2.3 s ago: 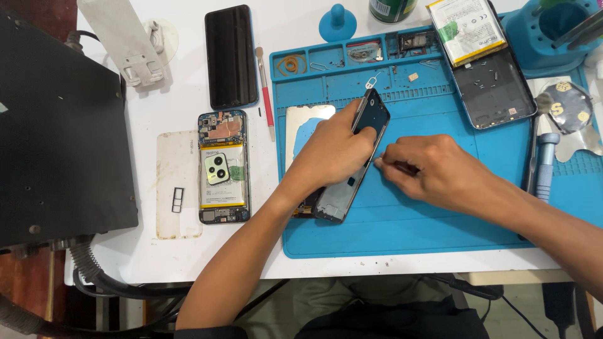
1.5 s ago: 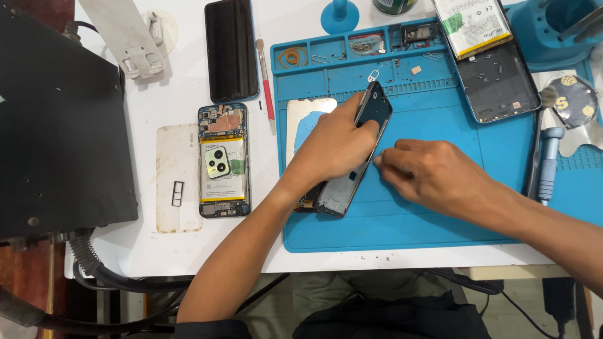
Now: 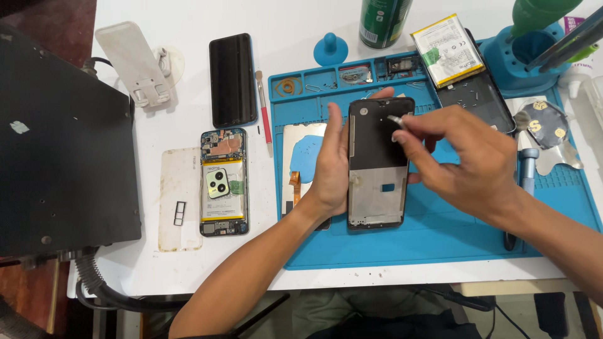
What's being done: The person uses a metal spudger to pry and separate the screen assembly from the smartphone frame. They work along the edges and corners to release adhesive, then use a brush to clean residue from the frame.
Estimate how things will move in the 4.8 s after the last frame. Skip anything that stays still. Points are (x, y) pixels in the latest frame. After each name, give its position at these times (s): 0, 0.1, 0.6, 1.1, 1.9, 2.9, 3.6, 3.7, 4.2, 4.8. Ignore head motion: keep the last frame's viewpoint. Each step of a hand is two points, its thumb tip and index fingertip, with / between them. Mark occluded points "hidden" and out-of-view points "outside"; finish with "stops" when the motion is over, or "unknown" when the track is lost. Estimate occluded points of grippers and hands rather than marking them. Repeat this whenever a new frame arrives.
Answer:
curved metal tweezers: (403, 125) (399, 132) (382, 124) (377, 120) (383, 116) (376, 123) (366, 150) (364, 158) (360, 186) (361, 212)
left hand: (331, 104)/(393, 90) (339, 107)/(392, 92) (341, 111)/(393, 95) (343, 112)/(394, 98) (347, 114)/(400, 99) (350, 116)/(399, 99) (337, 111)/(384, 95) stops
right hand: (399, 135)/(409, 121) (391, 136)/(403, 128) (378, 127)/(391, 125) (374, 126)/(385, 123) (379, 120)/(392, 126) (372, 126)/(388, 132) (363, 161)/(374, 159) (363, 167)/(376, 170) (362, 199)/(374, 194) (372, 226)/(369, 216)

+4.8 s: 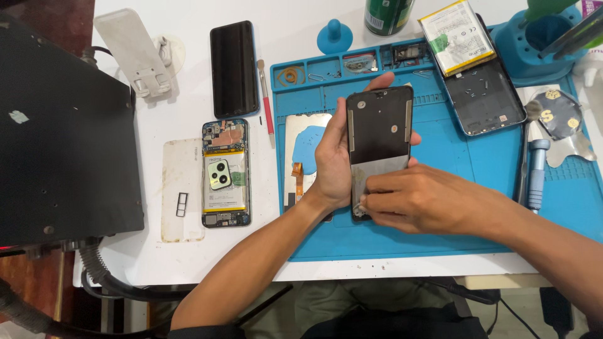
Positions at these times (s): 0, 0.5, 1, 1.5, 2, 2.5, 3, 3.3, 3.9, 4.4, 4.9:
black and silver smartphone frame: (380, 153) (382, 153) (378, 154) (383, 154) (384, 156) (387, 159) (385, 159) (386, 160) stops
curved metal tweezers: (364, 206) (370, 165) (362, 193) (369, 162) (383, 171) (401, 154) (399, 152) (399, 118) (408, 118) (406, 122) (403, 109)
left hand: (337, 97)/(389, 81) (341, 98)/(390, 83) (336, 100)/(386, 77) (325, 98)/(395, 82) (323, 102)/(396, 91) (317, 109)/(395, 90) (313, 104)/(396, 91) (317, 106)/(400, 91) (326, 106)/(404, 96) (328, 106)/(407, 91) (331, 111)/(403, 94)
right hand: (375, 221)/(372, 210) (374, 173)/(380, 165) (359, 210)/(371, 204) (369, 171)/(378, 160) (373, 179)/(382, 168) (363, 161)/(385, 138) (365, 164)/(383, 138) (398, 129)/(388, 104) (397, 123)/(394, 109) (399, 126)/(397, 115) (403, 120)/(404, 82)

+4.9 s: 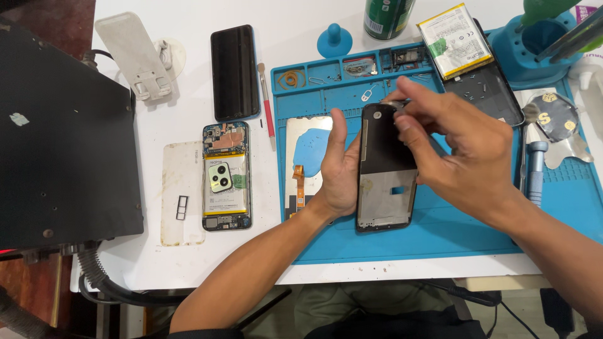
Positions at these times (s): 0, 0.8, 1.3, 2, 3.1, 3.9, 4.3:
curved metal tweezers: (403, 112) (404, 129) (409, 132) (415, 134) (421, 128) (427, 157) (425, 157)
left hand: (332, 114)/(402, 98) (332, 111)/(407, 98) (338, 111)/(404, 101) (341, 112)/(406, 100) (345, 119)/(407, 98) (351, 119)/(407, 97) (355, 122)/(404, 95)
right hand: (404, 123)/(404, 85) (395, 128)/(408, 124) (399, 127)/(411, 126) (407, 129)/(421, 127) (413, 128)/(428, 130) (411, 122)/(420, 121) (408, 123)/(420, 121)

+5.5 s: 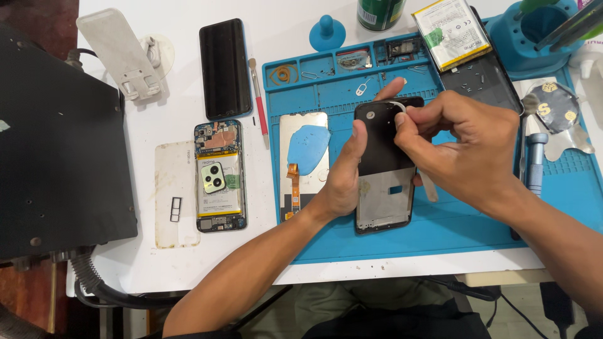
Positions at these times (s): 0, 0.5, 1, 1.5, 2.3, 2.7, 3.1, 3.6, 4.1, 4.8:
left hand: (352, 121)/(398, 89) (353, 124)/(396, 90) (353, 125)/(397, 89) (360, 125)/(395, 85) (360, 126)/(394, 83) (364, 124)/(395, 84) (365, 125)/(394, 83) (366, 128)/(393, 84) (369, 128)/(393, 84) (372, 129)/(392, 85)

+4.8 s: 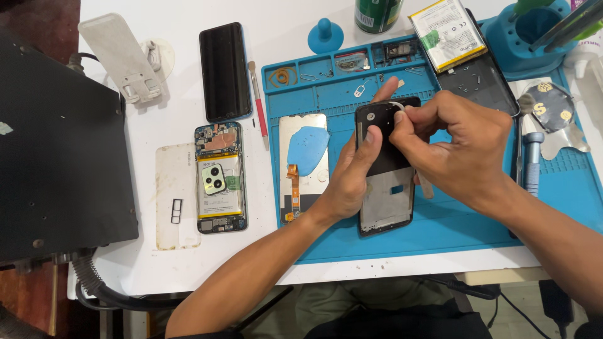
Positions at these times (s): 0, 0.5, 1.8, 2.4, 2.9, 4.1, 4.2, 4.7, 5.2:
black and silver smartphone frame: (387, 165) (387, 165) (388, 164) (388, 164) (388, 165) (301, 110) (309, 115) (377, 164) (375, 172)
curved metal tweezers: (416, 153) (413, 152) (414, 151) (415, 152) (411, 150) (390, 133) (391, 132) (401, 158) (401, 158)
blue precision screwdriver: (532, 176) (532, 176) (532, 176) (532, 176) (532, 176) (532, 176) (532, 176) (520, 203) (551, 221)
left hand: (370, 129)/(390, 86) (373, 128)/(390, 85) (380, 129)/(390, 83) (379, 131)/(392, 86) (379, 133)/(392, 87) (231, 59)/(285, 11) (243, 64)/(295, 17) (331, 102)/(389, 77) (387, 126)/(406, 88)
right hand: (400, 114)/(415, 121) (394, 115)/(411, 119) (395, 114)/(412, 118) (395, 114)/(413, 116) (390, 116)/(409, 118) (373, 143)/(389, 131) (382, 148)/(396, 138) (480, 162)/(508, 143) (509, 155)/(537, 125)

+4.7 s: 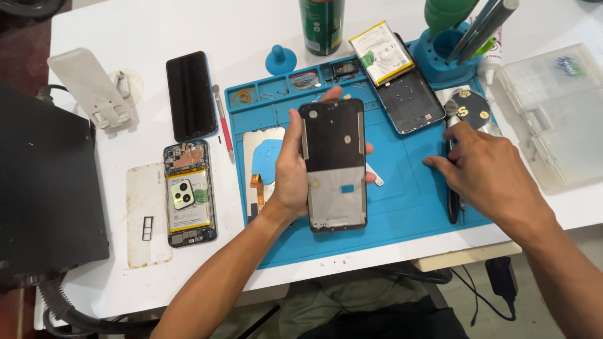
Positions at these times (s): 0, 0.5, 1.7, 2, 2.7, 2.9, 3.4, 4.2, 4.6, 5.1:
black and silver smartphone frame: (335, 165) (334, 172) (295, 168) (297, 171) stops
black toothbrush: (452, 168) (452, 168) (390, 124) (390, 124) (393, 129) (385, 122) (391, 120) (382, 123) (381, 122) (392, 131)
blue precision screwdriver: (464, 193) (490, 206) (484, 199) stops
left hand: (289, 112)/(339, 90) (337, 129)/(355, 99) (316, 134)/(333, 113) (320, 140)/(336, 117) (324, 145)/(338, 122) (325, 145)/(339, 124) (324, 147)/(333, 140) stops
right hand: (430, 162)/(452, 144) (452, 153)/(471, 126) (377, 133)/(375, 124) (376, 134)/(372, 125) (385, 140)/(380, 131) (380, 132)/(377, 121) (383, 129)/(382, 121) (374, 132)/(373, 122) (370, 133)/(373, 125) (381, 141)/(387, 131)

